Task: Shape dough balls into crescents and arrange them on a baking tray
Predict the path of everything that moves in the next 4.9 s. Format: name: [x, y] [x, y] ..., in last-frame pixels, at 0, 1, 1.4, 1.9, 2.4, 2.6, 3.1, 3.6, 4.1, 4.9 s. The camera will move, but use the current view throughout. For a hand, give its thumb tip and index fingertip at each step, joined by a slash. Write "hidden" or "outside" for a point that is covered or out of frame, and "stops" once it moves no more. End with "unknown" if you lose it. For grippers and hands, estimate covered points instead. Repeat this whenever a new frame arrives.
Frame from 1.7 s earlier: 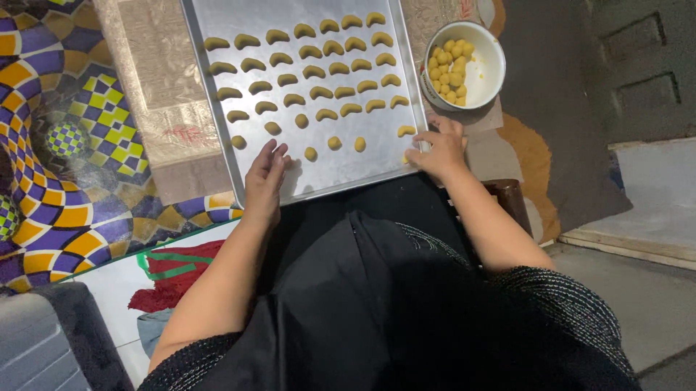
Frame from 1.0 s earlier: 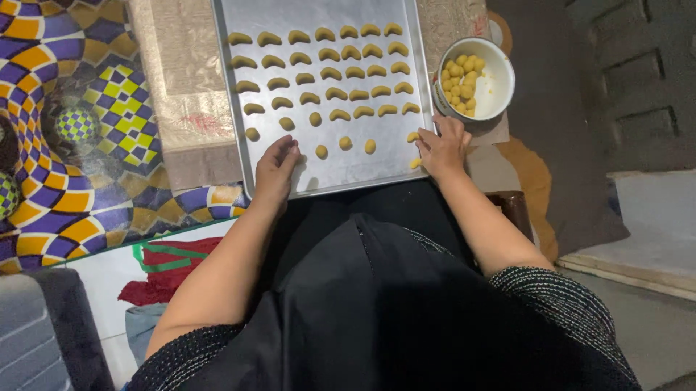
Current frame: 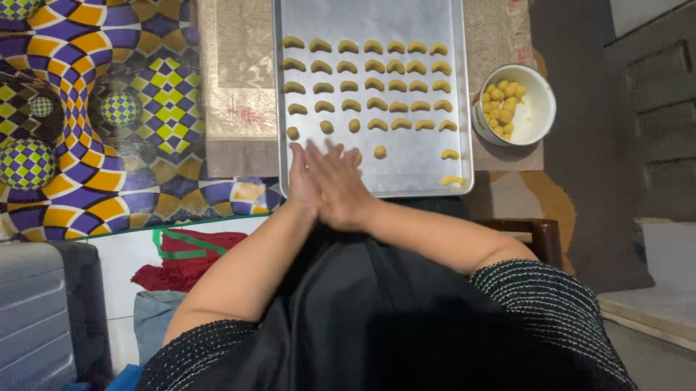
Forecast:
left hand: [290, 142]/[339, 142] [301, 194]/[323, 145] [283, 148]/[344, 145] [304, 154]/[349, 150] [296, 156]/[336, 147] [298, 151]/[352, 142] [329, 152]/[378, 138] [335, 149]/[383, 148] [350, 143]/[384, 144] [351, 130]/[389, 122]
right hand: [310, 193]/[310, 143] [314, 198]/[333, 133] [316, 225]/[322, 151] [318, 192]/[337, 127] [306, 246]/[319, 156] [318, 191]/[342, 123] [335, 226]/[356, 143] [356, 206]/[386, 133] [370, 175]/[398, 124] [349, 212]/[381, 135]

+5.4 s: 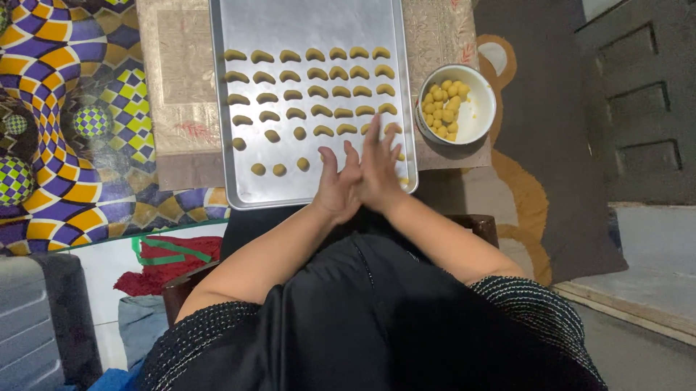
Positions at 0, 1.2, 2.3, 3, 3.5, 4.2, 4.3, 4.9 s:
yellow dough piece: hidden [358, 195] [375, 154] stops
left hand: [313, 141]/[353, 130] [356, 154]/[347, 140] [361, 169]/[351, 159] [367, 177]/[363, 157] [321, 144]/[319, 130] [318, 146]/[312, 137] [321, 146]/[315, 137] [332, 150]/[324, 139]
right hand: [337, 173]/[376, 121] [354, 197]/[356, 197] [385, 165]/[389, 147] [395, 162]/[394, 148] [363, 162]/[360, 149] [345, 164]/[343, 142] [379, 139]/[378, 130] [417, 117]/[432, 94]

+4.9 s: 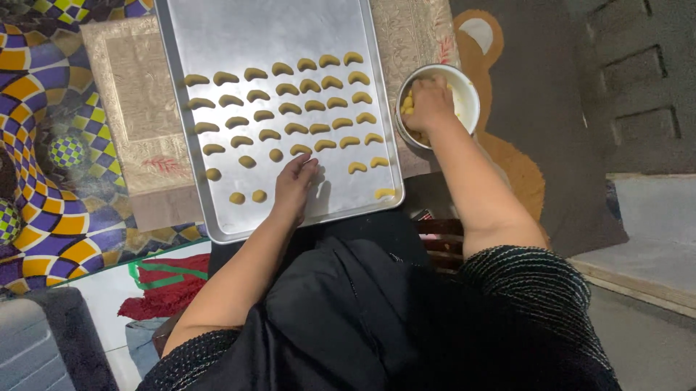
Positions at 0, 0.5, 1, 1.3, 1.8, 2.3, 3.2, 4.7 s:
handful of yellow dough balls: hidden hidden [412, 107] [425, 99] [352, 173] [358, 168] [325, 191] [336, 194]
left hand: [314, 166]/[306, 154] [313, 168]/[309, 157] [309, 166]/[303, 155] [275, 155]/[270, 145] [287, 166]/[281, 153] [304, 175]/[301, 164] [249, 168]/[237, 153] [244, 176]/[232, 157]
right hand: [402, 117]/[415, 92] [407, 118]/[419, 99] [410, 117]/[411, 106] [419, 107]/[420, 97] [345, 178]/[346, 166] [345, 182]/[344, 165] [320, 201]/[317, 186] [331, 202]/[328, 191]

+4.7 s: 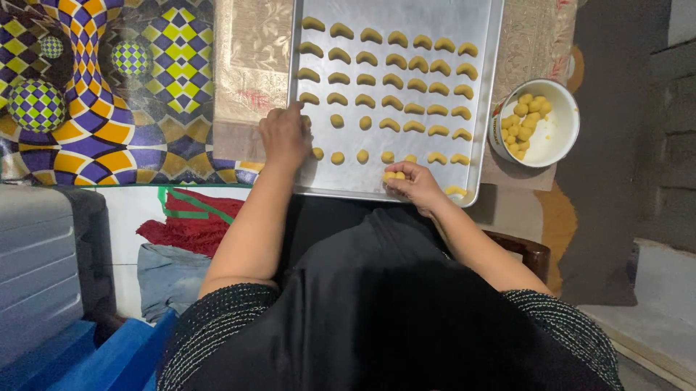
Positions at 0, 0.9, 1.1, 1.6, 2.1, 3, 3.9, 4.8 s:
yellow dough piece: [410, 159] [410, 159] [410, 159] [410, 159] [410, 159] [410, 159] [419, 147] hidden
yellow dough ball: hidden [302, 109] [347, 149] hidden hidden hidden hidden hidden
yellow dough ball: [307, 121] [319, 114] stops
handful of yellow dough balls: [394, 176] [393, 177] [387, 177] [404, 175] [501, 116] hidden hidden hidden
left hand: [307, 130]/[303, 107] [307, 117]/[300, 94] [350, 161]/[345, 130] [392, 198]/[394, 153] [371, 176]/[374, 155] [374, 151]/[372, 136] [375, 140]/[372, 134] [383, 135]/[403, 150]
right hand: [387, 182]/[386, 170] [389, 184]/[388, 172] [391, 176]/[386, 170] [400, 181]/[400, 167] [502, 122]/[511, 113] [463, 171]/[458, 165] [407, 149]/[411, 136] [382, 162]/[429, 108]

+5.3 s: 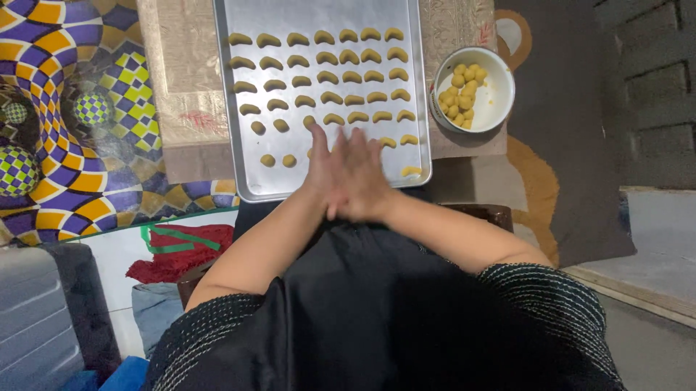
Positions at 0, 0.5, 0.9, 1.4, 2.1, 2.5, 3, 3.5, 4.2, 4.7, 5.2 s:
yellow dough piece: hidden hidden hidden hidden hidden hidden [351, 169] [353, 173] [356, 179] [365, 158] [361, 152]
left hand: [308, 128]/[363, 131] [333, 134]/[375, 129] [334, 163]/[371, 149] [301, 143]/[359, 135] [303, 140]/[350, 127] [307, 143]/[353, 121] [308, 137]/[349, 122] [309, 131]/[361, 123] [318, 133]/[338, 125] [333, 137]/[324, 125] [290, 131]/[291, 128]
right hand: [329, 210]/[342, 133] [339, 163]/[368, 101] [333, 158]/[364, 103] [329, 203]/[344, 133] [330, 201]/[346, 129] [340, 164]/[354, 121] [345, 165]/[369, 109] [330, 195]/[353, 124] [355, 185]/[354, 172] [370, 163]/[369, 158] [362, 155]/[365, 148]

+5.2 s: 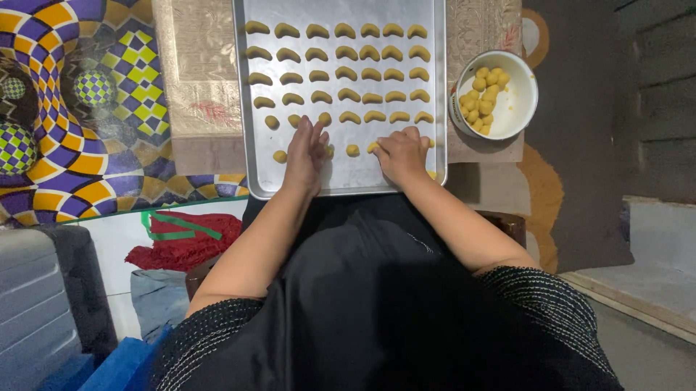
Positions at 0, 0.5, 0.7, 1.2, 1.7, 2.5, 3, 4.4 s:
yellow dough piece: [352, 150] [352, 150] [348, 153] [351, 162] [356, 172] hidden hidden hidden
left hand: [304, 121]/[304, 118] [317, 123]/[315, 120] [323, 126]/[321, 126] [312, 126]/[357, 128] [312, 126]/[358, 133] [326, 133]/[364, 131] [312, 133]/[357, 119] [314, 136]/[359, 121]
right hand: [374, 150]/[378, 143] [353, 158]/[352, 141] [344, 157]/[345, 148] [322, 188]/[316, 139] [332, 185]/[353, 117] [335, 159]/[371, 97] [344, 168]/[361, 104] [326, 203]/[348, 128]

